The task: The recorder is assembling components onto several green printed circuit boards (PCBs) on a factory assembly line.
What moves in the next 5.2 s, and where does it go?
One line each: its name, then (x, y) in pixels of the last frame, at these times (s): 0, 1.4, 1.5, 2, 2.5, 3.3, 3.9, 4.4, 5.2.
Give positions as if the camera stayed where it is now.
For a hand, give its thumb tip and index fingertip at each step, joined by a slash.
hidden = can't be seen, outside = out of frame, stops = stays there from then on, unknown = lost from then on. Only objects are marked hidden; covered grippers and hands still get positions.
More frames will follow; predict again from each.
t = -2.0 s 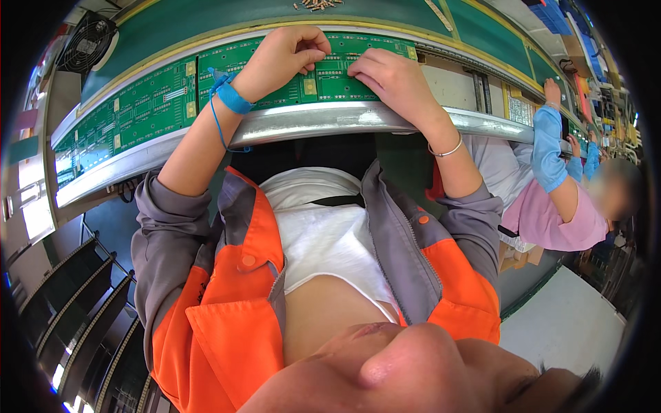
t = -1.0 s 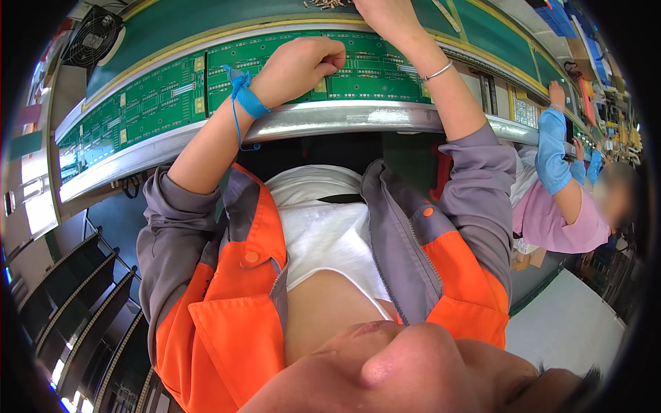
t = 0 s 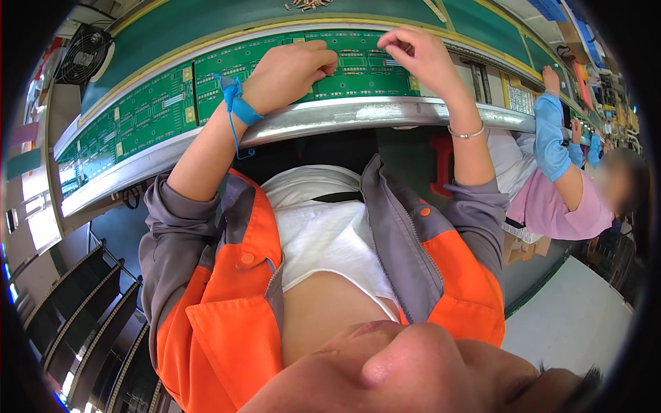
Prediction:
green circuit board: (366, 64) (357, 64) (357, 63) (420, 68) (548, 104) stops
green circuit board: (250, 72) (252, 73) (251, 73) (320, 65) (326, 65) stops
left hand: (324, 74)/(328, 69) (242, 109)/(229, 90) (242, 110)/(228, 91) (309, 98)/(303, 71) (294, 5)/(295, 3) (269, 36)/(274, 32) (273, 43)/(276, 37) (277, 50)/(279, 44) (298, 3)/outside
right hand: (385, 49)/(384, 45) (382, 74)/(378, 66) (383, 76)/(378, 69) (350, 11)/outside (337, 4)/(333, 0) (311, 48)/(309, 44) (318, 26)/(318, 22) outside (335, 16)/(335, 14)

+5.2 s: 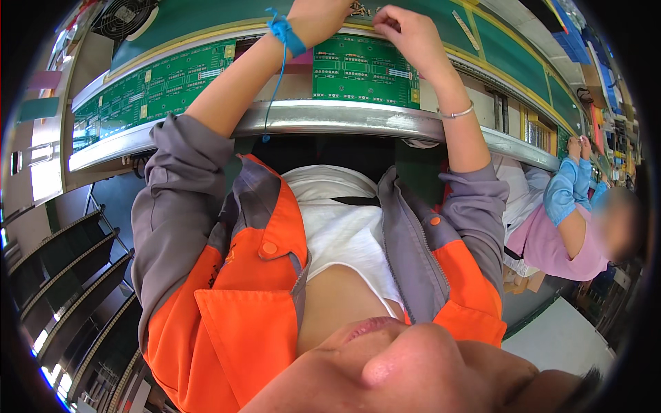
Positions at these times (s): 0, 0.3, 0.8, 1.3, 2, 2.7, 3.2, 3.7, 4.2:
left hand: (348, 7)/(348, 3) (353, 11)/(355, 9) (356, 10)/(351, 8) (332, 50)/(336, 47) (319, 66)/(322, 59) (308, 57)/(318, 51) (317, 69)/(322, 60) (317, 70)/(323, 62) (324, 75)/(332, 68)
right hand: (380, 26)/(380, 24) (384, 56)/(384, 50) (380, 57)/(381, 50) (386, 22)/(381, 15) (387, 71)/(384, 66) (382, 84)/(379, 76) (368, 5)/(371, 6) (378, 50)/(375, 44) (359, 73)/(358, 65)

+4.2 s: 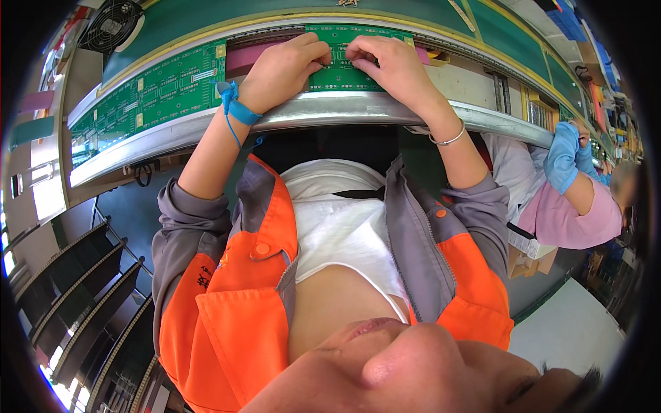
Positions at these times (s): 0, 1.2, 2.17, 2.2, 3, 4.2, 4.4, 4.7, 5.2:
green circuit board: (362, 59) (436, 66) (529, 100) stops
green circuit board: (181, 84) (193, 78) (360, 59) stops
green circuit board: (115, 115) (118, 111) (246, 68) stops
green circuit board: (82, 140) (82, 137) (156, 96) stops
left hand: (319, 67)/(327, 59) (117, 105)/(101, 110) (271, 40)/(264, 20) (290, 29)/(287, 10) outside (312, 27)/(318, 22) (317, 33)/(322, 27) (318, 33)/(324, 27) (322, 32)/(328, 26)
right hand: (355, 62)/(354, 54) (385, 96)/(389, 84) (367, 0)/outside outside (355, 38)/(350, 33) (354, 45)/(346, 42) (355, 48)/(346, 44) (359, 49)/(344, 40) (374, 60)/(356, 42)

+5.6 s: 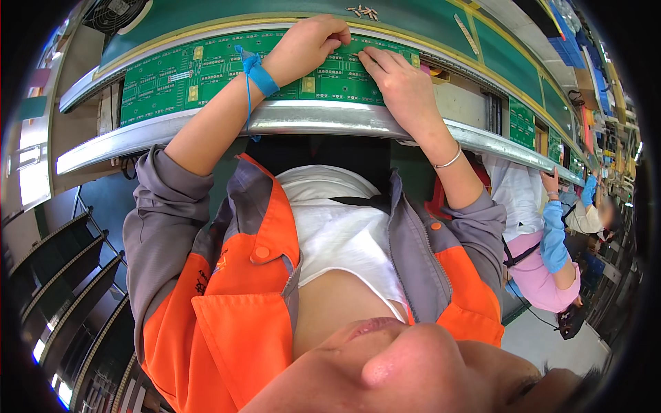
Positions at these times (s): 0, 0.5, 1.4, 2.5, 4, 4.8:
left hand: (337, 42)/(344, 37) (328, 34)/(333, 29) (325, 45)/(328, 39) (356, 17)/(367, 10) (315, 53)/(321, 44) (324, 63)/(328, 55)
right hand: (380, 76)/(364, 55) (377, 73)/(358, 56) (390, 26)/(388, 21) (383, 56)/(381, 50) (364, 68)/(360, 62) (358, 76)/(356, 70)

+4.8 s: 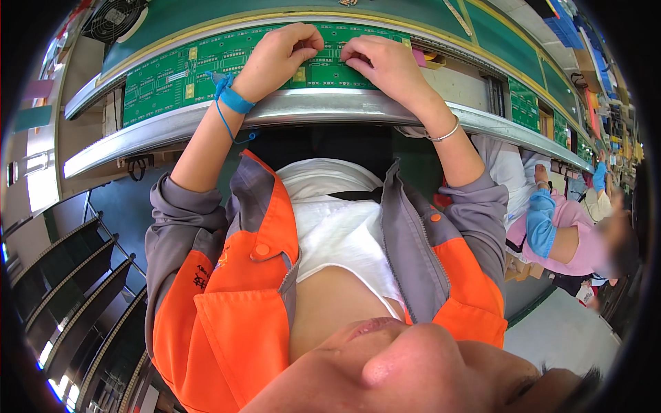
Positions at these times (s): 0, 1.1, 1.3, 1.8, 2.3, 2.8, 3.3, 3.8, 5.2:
green circuit board: (358, 58) (358, 58) (358, 58) (358, 58) (356, 57) (381, 60) (491, 87) (520, 101) (517, 100)
green circuit board: (246, 62) (246, 62) (246, 62) (246, 62) (248, 60) (270, 58) (361, 54) (362, 54) (357, 59)
left hand: (314, 53)/(317, 45) (314, 58)/(317, 50) (313, 58)/(317, 52) (316, 62)/(323, 58) (263, 77)/(262, 53) (276, 106)/(252, 70) (341, 111)/(339, 71) (343, 109)/(339, 72) (344, 7)/(351, 1)
right hand: (348, 62)/(346, 57) (392, 37)/(390, 30) (395, 54)/(392, 47) (383, 66)/(380, 58) (375, 68)/(374, 63) (338, 119)/(327, 88) (448, 109)/(454, 94) (497, 111)/(498, 108) (373, 6)/(369, 1)

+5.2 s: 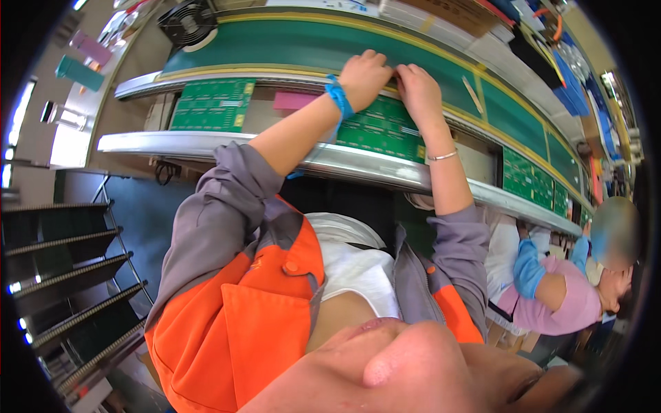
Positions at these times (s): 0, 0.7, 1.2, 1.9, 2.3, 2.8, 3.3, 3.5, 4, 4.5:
small beige resistor: hidden hidden (395, 78) (395, 78) (394, 78) (392, 78) (399, 77) (398, 83) (393, 109) (394, 110)
left hand: (377, 78)/(384, 74) (378, 71)/(383, 68) (353, 75)/(355, 73) (346, 88)/(350, 86) (344, 89)/(348, 89) (344, 102)/(347, 98) (347, 104)/(352, 103) (350, 105)/(358, 100) (377, 76)/(380, 72) (375, 74)/(379, 69)
right hand: (401, 81)/(399, 76) (397, 81)/(394, 74) (373, 108)/(371, 101) (372, 111)/(368, 106) (393, 83)/(392, 80) (401, 80)/(397, 75) (408, 80)/(405, 76) (405, 84)/(402, 80) (395, 112)/(394, 106) (395, 114)/(395, 108)

